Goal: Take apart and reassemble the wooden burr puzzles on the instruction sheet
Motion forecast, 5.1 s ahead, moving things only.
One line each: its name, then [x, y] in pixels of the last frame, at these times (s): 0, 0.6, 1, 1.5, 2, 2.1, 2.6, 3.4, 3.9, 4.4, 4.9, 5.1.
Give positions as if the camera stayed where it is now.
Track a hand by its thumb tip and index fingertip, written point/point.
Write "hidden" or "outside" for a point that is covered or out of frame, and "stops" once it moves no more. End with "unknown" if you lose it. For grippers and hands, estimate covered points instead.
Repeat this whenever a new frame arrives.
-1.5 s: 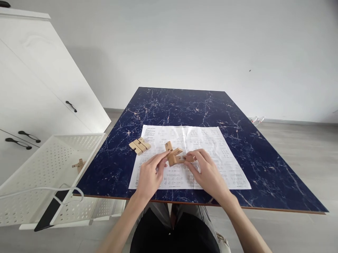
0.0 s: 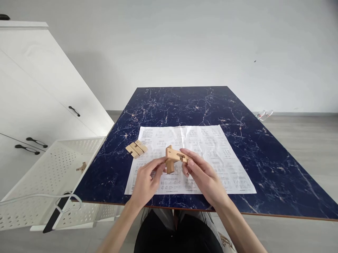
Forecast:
brown wooden cross burr puzzle: [171, 158] [170, 161] [173, 165] [174, 175] [174, 176] [174, 176] [191, 154] [226, 132] [229, 131] stops
brown notched wooden puzzle piece: [181, 158] [177, 162] [179, 166] [180, 174] [180, 173] [180, 173] hidden hidden hidden hidden hidden hidden
pale wooden puzzle piece marked 2: [132, 151] [132, 151] [132, 151] [132, 151] [132, 151] [132, 151] [132, 151] [134, 152] [170, 164] [176, 169] [174, 167] [173, 166]
pale wooden puzzle piece marked 1: [137, 149] [137, 149] [137, 149] [137, 149] [137, 149] [137, 149] [137, 149] [137, 149] [174, 160] [182, 167] stops
pale wooden puzzle piece marked 3: [141, 146] [141, 146] [141, 146] [141, 146] [141, 146] [141, 146] [141, 146] [141, 146] [180, 159] [188, 166] stops
left hand: [165, 165]/[170, 160] [165, 166]/[169, 163] [166, 171]/[163, 156] [176, 186]/[170, 156] [175, 184]/[170, 158] [175, 183]/[170, 159] [167, 172]/[161, 153] [144, 152]/[136, 139] [182, 169]/[175, 148] [187, 180]/[181, 153] [179, 177]/[174, 153] [177, 176]/[173, 152]
right hand: [190, 159]/[181, 151] [182, 164]/[174, 157] [180, 167]/[174, 163] [182, 173]/[174, 170] [182, 172]/[175, 168] [182, 172]/[175, 168] [200, 156]/[195, 153] [231, 135]/[234, 131] [205, 162]/[202, 160] [192, 171]/[190, 166] [190, 174]/[188, 169] [191, 174]/[189, 168]

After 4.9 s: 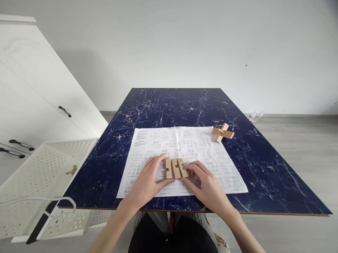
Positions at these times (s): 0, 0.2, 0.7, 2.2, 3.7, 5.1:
pale wooden puzzle piece marked 2: [168, 169] [167, 168] [166, 166] [166, 165] [162, 174] [154, 157]
pale wooden puzzle piece marked 3: [183, 168] [183, 166] [183, 163] [187, 163] stops
left hand: [173, 179]/[169, 154] [172, 178]/[167, 154] [170, 176]/[166, 154] [169, 174]/[166, 154] [170, 173]/[160, 177] [154, 158]/[161, 159]
right hand: [184, 176]/[183, 171] [185, 175]/[183, 170] [188, 173]/[185, 167] [190, 172]/[189, 166] stops

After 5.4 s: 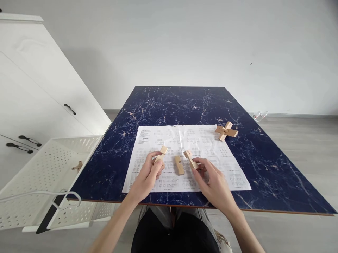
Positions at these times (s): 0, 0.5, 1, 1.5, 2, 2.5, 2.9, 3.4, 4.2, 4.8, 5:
pale wooden puzzle piece marked 2: [161, 155] [163, 162] [161, 161] [163, 160] [165, 161] [168, 164] [168, 163] [166, 161] [165, 158] stops
pale wooden puzzle piece marked 3: [191, 160] [190, 160] [190, 160] [190, 160] [173, 165] [169, 168] [169, 168] [191, 160] [199, 157] [200, 157] [193, 163]
left hand: [161, 158]/[165, 158] [164, 157]/[165, 165] [165, 155]/[166, 154] [170, 163]/[165, 147] [173, 169]/[169, 150] [177, 174]/[177, 158] [177, 174]/[176, 160] [174, 166]/[169, 149] [185, 163]/[185, 163] [185, 164]/[190, 165] [188, 168]/[191, 165]
right hand: [193, 168]/[192, 162] [194, 168]/[192, 162] [194, 168]/[192, 162] [194, 169]/[192, 162] [181, 169]/[176, 162] [179, 170]/[171, 164] [179, 170]/[172, 163] [198, 166]/[196, 160] [205, 164]/[204, 159] [206, 164]/[206, 158] [200, 168]/[199, 163]

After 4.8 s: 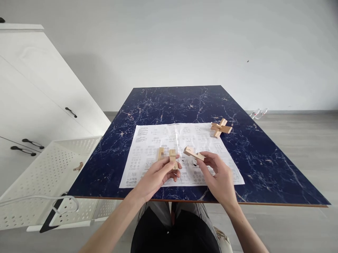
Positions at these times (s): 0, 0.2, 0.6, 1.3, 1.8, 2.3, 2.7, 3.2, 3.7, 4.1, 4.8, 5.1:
pale wooden puzzle piece marked 2: [161, 154] [161, 154] [161, 154] [161, 154] [161, 154] [161, 154] [160, 156] [159, 158] [178, 159] [192, 158] [197, 156] [191, 157]
pale wooden puzzle piece marked 1: [174, 160] [175, 162] [177, 164] [177, 170] [176, 175] [162, 173] [143, 169] [136, 165] [155, 163] [176, 160] stops
pale wooden puzzle piece marked 3: [194, 154] [187, 159] [177, 163] [176, 166] [176, 169] [162, 166] [143, 164] [137, 161] [155, 157] [174, 154] [175, 154] [172, 155]
left hand: [178, 160]/[184, 161] [180, 164]/[185, 161] [180, 168]/[180, 154] [176, 162]/[184, 164] [175, 166]/[181, 164] [171, 185]/[169, 162] [151, 177]/[149, 159] [145, 173]/[142, 154] [165, 172]/[159, 150] [187, 170]/[178, 146] [186, 168]/[178, 146] [183, 168]/[174, 146]
right hand: [199, 160]/[199, 155] [193, 164]/[192, 159] [186, 166]/[182, 161] [187, 169]/[181, 164] [184, 173]/[180, 168] [170, 169]/[167, 165] [153, 168]/[151, 158] [158, 166]/[157, 151] [175, 164]/[174, 150] [195, 159]/[186, 151] [201, 150]/[196, 160] [195, 151]/[187, 158]

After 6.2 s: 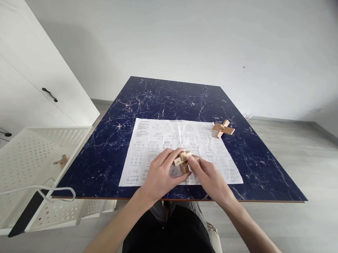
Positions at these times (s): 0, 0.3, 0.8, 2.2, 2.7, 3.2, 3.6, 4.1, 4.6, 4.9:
pale wooden puzzle piece marked 2: [192, 161] [189, 162] hidden [190, 166] [194, 167] [196, 165] [205, 168] [225, 153] [239, 144] [233, 144]
pale wooden puzzle piece marked 1: [184, 163] [183, 163] [183, 162] [186, 165] [192, 164] [196, 166] [205, 167] [224, 155] [240, 145] [233, 145]
pale wooden puzzle piece marked 3: [182, 158] [181, 159] [180, 158] [185, 161] [192, 161] [197, 161] [204, 166] [223, 153] [239, 143] [233, 144]
left hand: [190, 170]/[187, 150] [190, 170]/[185, 151] [188, 169]/[184, 149] [194, 176]/[190, 153] [199, 174]/[198, 153] [206, 182]/[205, 154] [213, 182]/[215, 153] [211, 179]/[207, 144] [156, 162]/[153, 155] [142, 160]/[141, 155]
right hand: [188, 156]/[191, 172] [189, 155]/[179, 161] unknown

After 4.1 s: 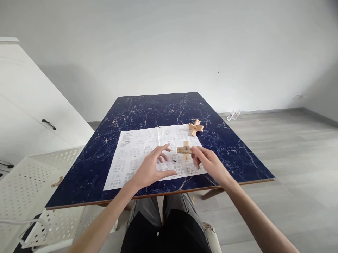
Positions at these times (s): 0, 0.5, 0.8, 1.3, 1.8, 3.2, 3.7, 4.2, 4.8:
brown wooden cross burr puzzle: [195, 127] [195, 127] [195, 127] [194, 129] [182, 127] [152, 140] [153, 135] [150, 138] [153, 141]
pale wooden puzzle piece marked 2: [186, 150] [206, 140] [204, 141] stops
pale wooden puzzle piece marked 1: [186, 151] [207, 141] [204, 142] stops
pale wooden puzzle piece marked 3: [184, 150] [205, 140] [202, 142] stops
left hand: [177, 173]/[172, 144] [131, 166]/[131, 162] [119, 167]/[122, 164] [118, 165]/[121, 164] [124, 162]/[126, 160] [158, 148]/[153, 132] [158, 146]/[151, 129] [156, 145]/[153, 132] [157, 151]/[155, 134]
right hand: [192, 147]/[196, 162] [209, 138]/[213, 150] [208, 139]/[212, 148] [201, 128]/[204, 130] [185, 128]/[187, 129] [158, 140]/[157, 139] [155, 138]/[157, 140] [158, 134]/[159, 142] [156, 136]/[166, 145]

